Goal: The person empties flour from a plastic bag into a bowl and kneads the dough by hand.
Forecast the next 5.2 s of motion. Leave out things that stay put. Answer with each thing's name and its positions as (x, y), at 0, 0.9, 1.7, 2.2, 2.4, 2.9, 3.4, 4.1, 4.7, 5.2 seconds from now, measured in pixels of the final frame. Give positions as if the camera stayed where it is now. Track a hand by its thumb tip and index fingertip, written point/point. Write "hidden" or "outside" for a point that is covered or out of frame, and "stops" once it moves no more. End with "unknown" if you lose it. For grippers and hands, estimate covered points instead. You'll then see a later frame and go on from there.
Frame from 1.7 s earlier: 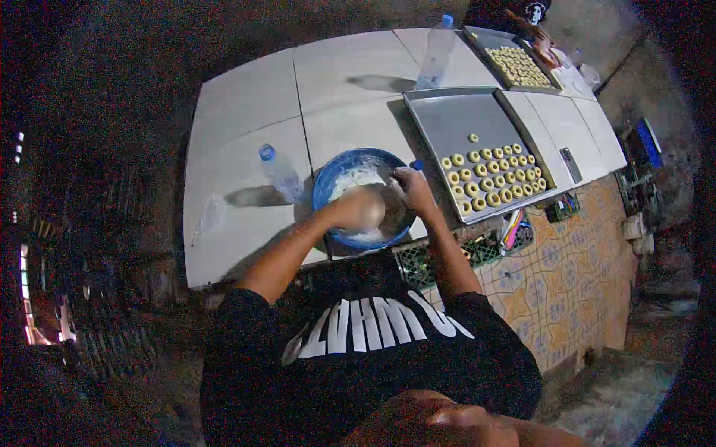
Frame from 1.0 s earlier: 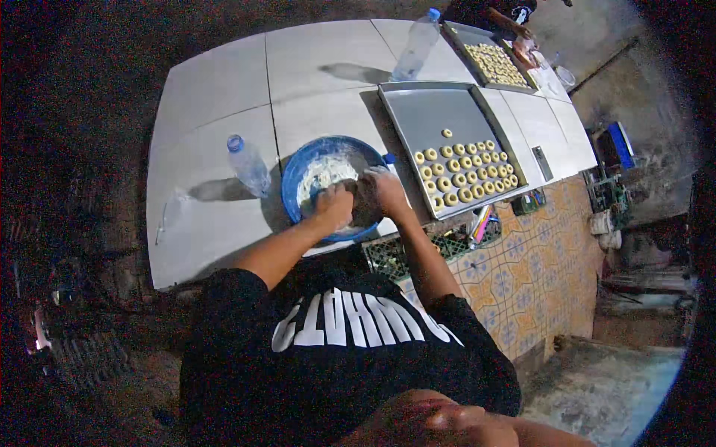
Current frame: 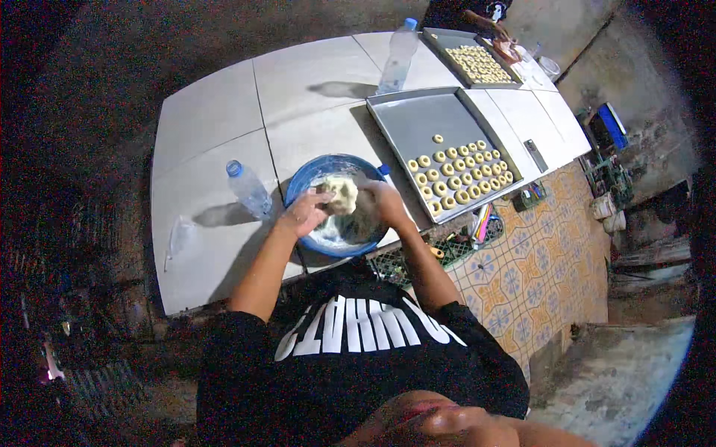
lump of pale dough: (340, 196) (341, 196) (348, 197) (352, 194) (358, 193) (344, 178) (344, 173) (362, 194) (358, 210) (346, 183)
left hand: (332, 203)/(340, 191) (336, 204)/(337, 188) (345, 202)/(342, 180) (345, 201)/(352, 181) (365, 198)/(364, 176) (339, 186)/(335, 161) (339, 180)/(335, 158) (358, 204)/(355, 168) (366, 218)/(359, 193) (335, 220)/(325, 193)
right hand: (364, 198)/(363, 188) (351, 194)/(358, 182) (358, 182)/(355, 181) (368, 184)/(362, 173) (371, 186)/(368, 174) (377, 174)/(358, 162) (394, 172)/(364, 165) (375, 182)/(361, 172) (359, 191)/(350, 188) (365, 174)/(347, 168)

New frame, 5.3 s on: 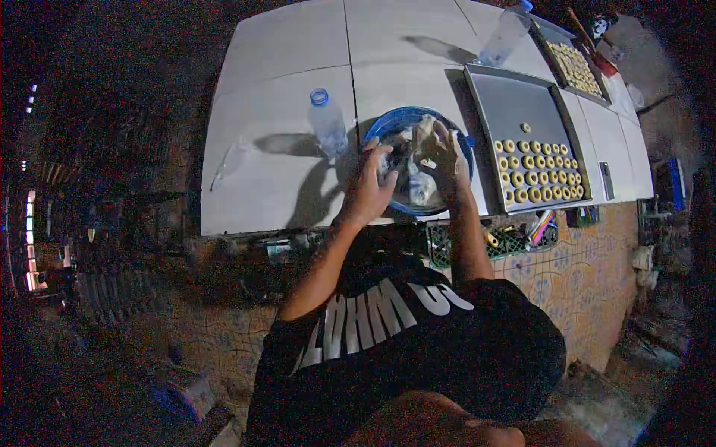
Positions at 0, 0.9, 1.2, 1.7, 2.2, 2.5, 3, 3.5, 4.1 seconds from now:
lump of pale dough: (423, 148) (415, 155) (410, 156) (409, 165) (410, 149) (413, 146) (417, 138) (414, 137) (398, 144)
left hand: (398, 175)/(392, 148) (380, 174)/(378, 146) (382, 176)/(382, 154) (382, 166)/(378, 143) (380, 167)/(376, 129) (383, 145)/(381, 118) (388, 143)/(386, 122) (383, 150)/(372, 123) (381, 152)/(364, 126)
right hand: (448, 141)/(433, 130) (411, 143)/(411, 147) (389, 159)/(402, 153) (443, 118)/(421, 114) (408, 137)/(404, 140) (406, 150)/(405, 139) (437, 120)/(425, 125) (410, 128)/(410, 123) (408, 135)/(415, 117)

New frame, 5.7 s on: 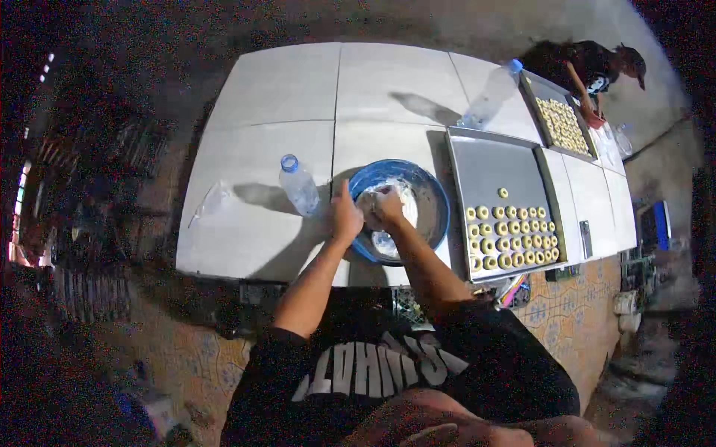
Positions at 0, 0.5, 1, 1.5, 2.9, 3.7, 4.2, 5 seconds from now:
blue plastic mixing bowl: (397, 211) (397, 221) (396, 221) (392, 217) (389, 225) (407, 227) (404, 227) (397, 220)
lump of pale dough: (376, 208) (378, 225) (377, 214) (374, 211) (372, 216) (390, 215) (381, 221) (377, 215)
left hand: (353, 204)/(348, 181) (354, 208)/(350, 182) (355, 204)/(349, 182) (347, 190)/(345, 174) (346, 202)/(346, 182) (366, 205)/(368, 180) (363, 199)/(366, 177) (358, 196)/(356, 174)
right hand: (368, 192)/(376, 189) (370, 231)/(370, 208) (368, 214)/(371, 198) (363, 216)/(372, 202) (380, 223)/(378, 201) (384, 213)/(396, 205) (387, 215)/(393, 202) (375, 212)/(379, 211)

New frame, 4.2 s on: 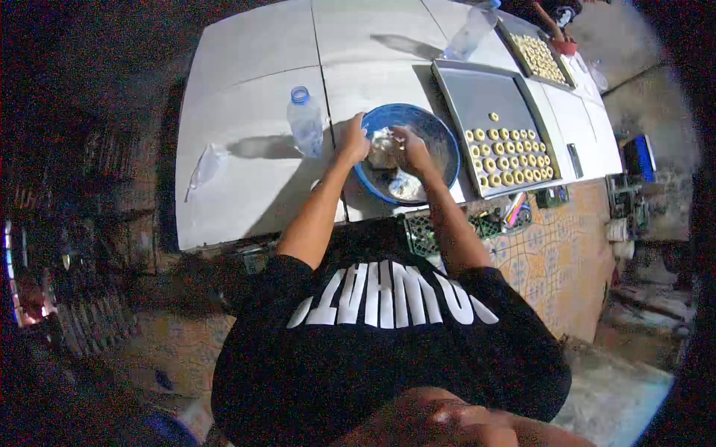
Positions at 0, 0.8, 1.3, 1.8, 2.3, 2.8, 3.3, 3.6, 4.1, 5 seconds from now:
blue plastic mixing bowl: (406, 154) (400, 146) (399, 144) (403, 136) (404, 135) (404, 133) (399, 136) (398, 154) (398, 161) (398, 162)
lump of pale dough: (385, 150) (376, 148) (374, 147) (381, 149) (410, 125) (385, 156) (399, 129) (407, 127) (406, 157) (373, 186)
left hand: (361, 133)/(361, 112) (358, 129)/(353, 109) (357, 129)/(354, 103) (370, 112)/(373, 88) (376, 111)/(392, 81) (370, 114)/(380, 86) (359, 122)/(366, 93) (355, 131)/(358, 110) (357, 143)/(358, 125) (355, 147)/(349, 125)
right hand: (390, 143)/(393, 130) (373, 146)/(377, 144) (400, 141)/(395, 125) (391, 151)/(390, 138) (414, 134)/(427, 106) (388, 163)/(399, 143) (406, 119)/(403, 114) (402, 124)/(413, 111) (409, 157)/(409, 136) (382, 197)/(372, 179)

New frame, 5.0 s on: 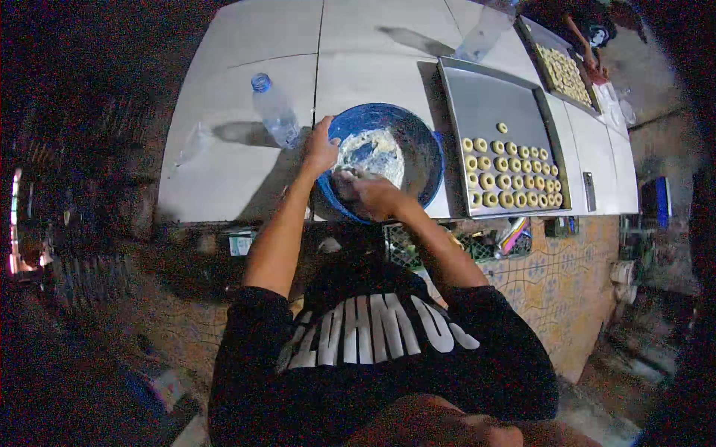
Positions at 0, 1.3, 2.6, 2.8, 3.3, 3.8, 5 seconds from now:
blue plastic mixing bowl: (380, 163) (384, 164) (381, 171) (383, 172) (382, 173) (388, 176) (393, 170)
lump of pale dough: (352, 186) (380, 141) (365, 179) (375, 190) (374, 201) (377, 201) (384, 201)
left hand: (334, 141)/(332, 117) (347, 133)/(342, 120) (346, 129)/(344, 126) (350, 128)/(346, 125) (349, 127)/(345, 122) (355, 130)/(353, 123) (352, 130)/(349, 118)
right hand: (355, 200)/(348, 178) (374, 137)/(379, 127) (363, 182)/(356, 173) (378, 165)/(374, 157) (392, 198)/(379, 184) (402, 153)/(407, 149) (395, 202)/(389, 183)

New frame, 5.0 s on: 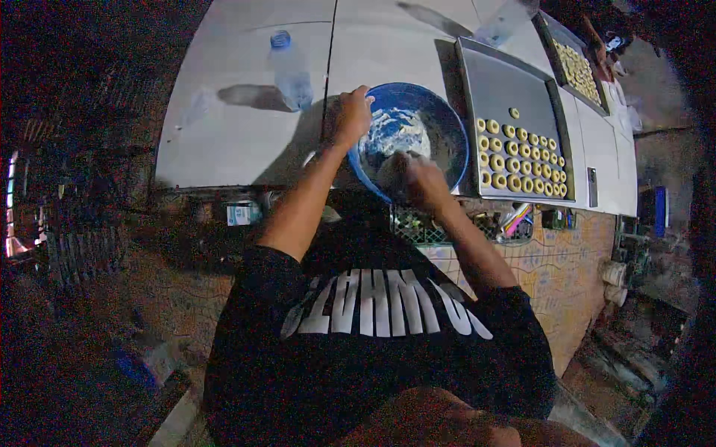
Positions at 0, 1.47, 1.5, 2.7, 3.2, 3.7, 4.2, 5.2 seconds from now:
lump of pale dough: (395, 174) (396, 166) (396, 166) (380, 152) (403, 152) (390, 148) (394, 157) (394, 157)
right hand: (407, 175)/(402, 156) (407, 153)/(400, 137) (407, 154)/(398, 139) (372, 130)/(383, 138) (464, 102)/(433, 97) (391, 115)/(372, 124) (439, 95)/(408, 103) (421, 131)/(412, 123)

